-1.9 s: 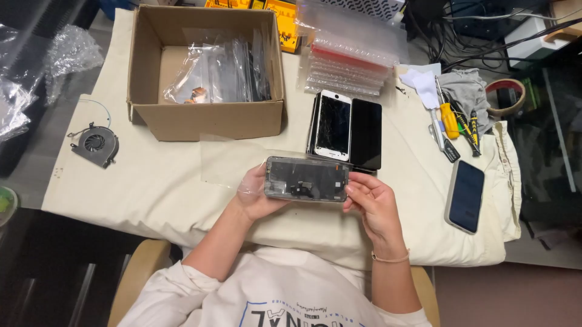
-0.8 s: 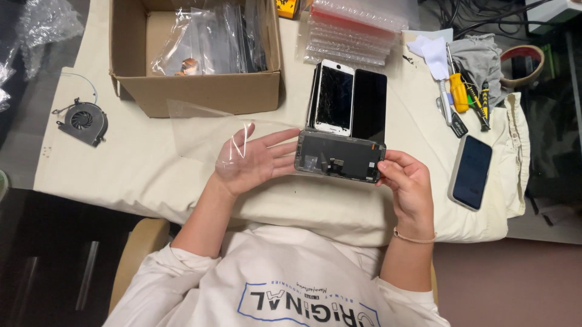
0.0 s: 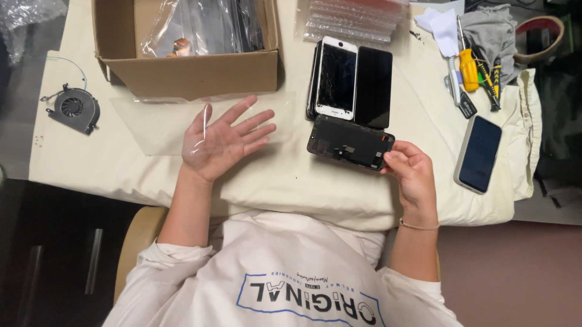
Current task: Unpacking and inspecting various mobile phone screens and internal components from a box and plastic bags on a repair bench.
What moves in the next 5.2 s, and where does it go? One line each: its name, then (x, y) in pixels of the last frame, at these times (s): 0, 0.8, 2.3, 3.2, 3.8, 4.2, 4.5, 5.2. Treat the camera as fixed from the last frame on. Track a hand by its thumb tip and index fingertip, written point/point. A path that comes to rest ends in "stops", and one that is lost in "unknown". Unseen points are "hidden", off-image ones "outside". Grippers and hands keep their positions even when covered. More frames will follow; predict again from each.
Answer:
black cracked phone screen: (350, 143) (338, 151) (340, 133) (340, 133) (335, 147) (342, 145) (346, 144) (347, 165)
clear plastic sleeve: (207, 124) (214, 127) outside outside outside hidden hidden hidden
left hand: (205, 104)/(253, 97) (219, 108)/(265, 104) unknown
right hand: (387, 156)/(389, 147) (371, 162)/(373, 152) outside outside (371, 149)/(370, 146) (376, 147)/(379, 143) (381, 151)/(383, 149) (381, 173)/(386, 160)

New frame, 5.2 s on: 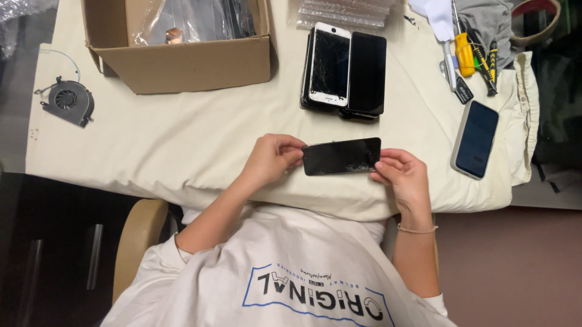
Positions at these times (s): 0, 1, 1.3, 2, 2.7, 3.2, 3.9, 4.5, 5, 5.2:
black cracked phone screen: (342, 156) (336, 56) (332, 57) (329, 65) (334, 56) stops
silver-backed screen with folded orange cable: (167, 20) (167, 20) (167, 20) (167, 20) (167, 20) (169, 16) (176, 19) (151, 2) outside (271, 36)
clear plastic sleeve: (167, 18) (167, 18) (167, 18) (167, 18) (167, 18) (171, 10) (177, 12) outside outside (279, 39)
left hand: (299, 157)/(305, 147) (322, 83)/(316, 68) (318, 81)/(312, 68) (298, 93)/(295, 80) (174, 21)/(171, 17) outside (166, 18)/(167, 16) outside (220, 30)/(207, 17) (230, 50)/(232, 34)
right hand: (376, 164)/(381, 151) (346, 31)/(342, 27) (343, 33)/(340, 29) (341, 22)/(337, 14) (194, 5)/outside outside outside/(196, 1) (209, 4)/(205, 4) (245, 10)/outside (306, 48)/(327, 25)

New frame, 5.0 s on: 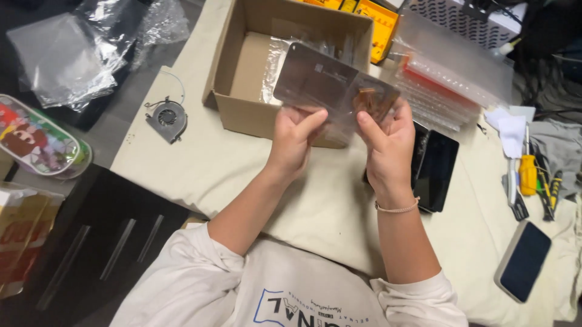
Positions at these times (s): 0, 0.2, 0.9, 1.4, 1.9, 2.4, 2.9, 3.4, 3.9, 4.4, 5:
silver-backed screen with folded orange cable: (335, 87) (378, 137) (376, 174) (375, 183) (382, 198) (379, 200) (381, 208) (385, 208) (387, 215) (384, 210) (389, 205)
clear plastic sleeve: (338, 90) (382, 139) (401, 181) (397, 188) (396, 207) (393, 207) (389, 211) (395, 215) (383, 211) (378, 202) (377, 196)
left hand: (324, 110)/(317, 96) (332, 133)/(335, 116) (339, 168)/(341, 161) (333, 171)/(336, 164) (349, 185)/(352, 179) (350, 191)/(353, 185) (333, 179)/(343, 174) (320, 176)/(347, 168) (305, 162)/(379, 183) (322, 199)/(370, 179) (295, 172)/(354, 166)
right hand: (360, 108)/(381, 94) (400, 151)/(425, 137) (461, 208)/(465, 208) (475, 219)/(471, 214) (435, 223)/(433, 212) (415, 225)/(420, 217) (415, 223)/(423, 217) (428, 229)/(433, 226) (420, 229)/(426, 223) (419, 219)/(425, 214) (428, 221)/(434, 216)

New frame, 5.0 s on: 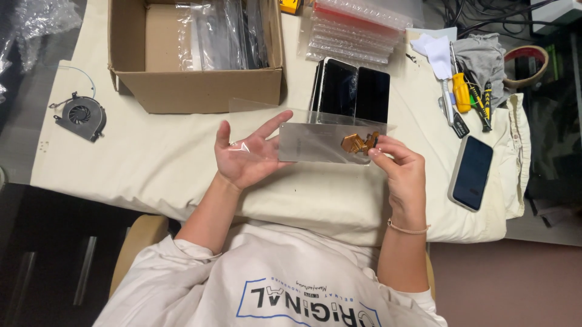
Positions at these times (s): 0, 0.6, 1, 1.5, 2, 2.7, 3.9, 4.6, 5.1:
silver-backed screen with folded orange cable: (327, 144) (320, 142) (325, 141) (336, 141) (348, 141) (366, 147) (332, 170) (334, 165) (334, 165)
clear plastic sleeve: (307, 134) (302, 126) (293, 125) (287, 125) (276, 122) (255, 122) (249, 129) (345, 83) outside
left hand: (224, 132)/(286, 115) (252, 114)/(319, 124) (239, 114)/(308, 122) (231, 112)/(301, 117) (225, 114)/(295, 115) (199, 115)/(271, 109) (200, 120)/(276, 117) (269, 77)/(281, 75) outside
right hand: (369, 151)/(374, 145) (363, 153)/(366, 150) (367, 153)/(370, 150) (380, 153)/(380, 150) (390, 154)/(391, 149) (407, 166)/(408, 159) (369, 178)/(372, 171) (415, 109)/(418, 105) outside

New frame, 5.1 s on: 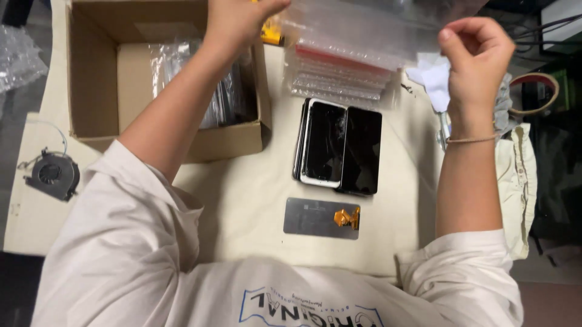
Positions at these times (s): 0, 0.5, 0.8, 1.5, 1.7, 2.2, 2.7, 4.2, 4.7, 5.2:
silver-backed screen with folded orange cable: (321, 218) (321, 218) (321, 218) (321, 216) (322, 220) (328, 239) (340, 185) (319, 146) (321, 137) (321, 137)
clear plastic sleeve: (364, 23) (349, 22) (356, 41) hidden hidden hidden hidden hidden hidden hidden
silver-backed screen with long orange cable: hidden hidden hidden hidden hidden hidden hidden hidden (189, 92) (169, 93)
left hand: outside (293, 16)/(262, 0) (279, 61)/(257, 36) (294, 233)/(288, 208) (293, 236)/(289, 221) (279, 240)/(284, 237) (308, 234)/(308, 204) (246, 179)/(242, 166) (180, 94)/(170, 86) (149, 70)/(156, 76)
right hand: (442, 30)/(449, 27) (407, 33)/(416, 23) (429, 50)/(444, 43) (353, 239)/(360, 227) (350, 248)/(359, 231) (368, 245)/(378, 248) (358, 145)/(357, 137) (311, 97)/(311, 98) (164, 78)/(159, 79) (149, 102)/(145, 104)

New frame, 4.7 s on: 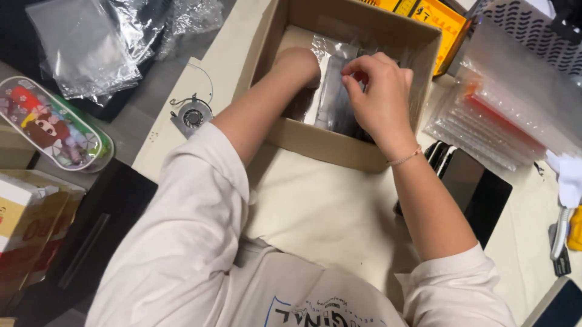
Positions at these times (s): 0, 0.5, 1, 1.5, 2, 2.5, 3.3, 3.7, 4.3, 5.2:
silver-backed screen with long orange cable: (323, 86) (314, 84) (311, 78) (354, 228) (368, 229) (383, 228) (392, 218) (398, 229) (397, 230) (404, 231)
clear plastic sleeve: (325, 77) (314, 76) (314, 78) (377, 248) (398, 264) (431, 263) (453, 253) (444, 257) (438, 257) (434, 251)
left hand: (317, 85)/(306, 73) (311, 57)/(307, 63) (319, 24)/(309, 41) (388, 218)/(379, 215) (338, 211)/(339, 205) (350, 209)/(347, 206) (361, 199)/(356, 196) (366, 210)/(362, 207) (371, 216)/(369, 210) (364, 207)/(366, 198)
right hand: (347, 79)/(343, 79) (328, 98)/(324, 98) (390, 111)/(436, 73) (411, 228)/(422, 223) (473, 266)/(457, 251) (478, 276)/(481, 275) (500, 288)/(487, 272) (446, 267)/(452, 255) (439, 261)/(445, 250) (447, 261)/(461, 254)

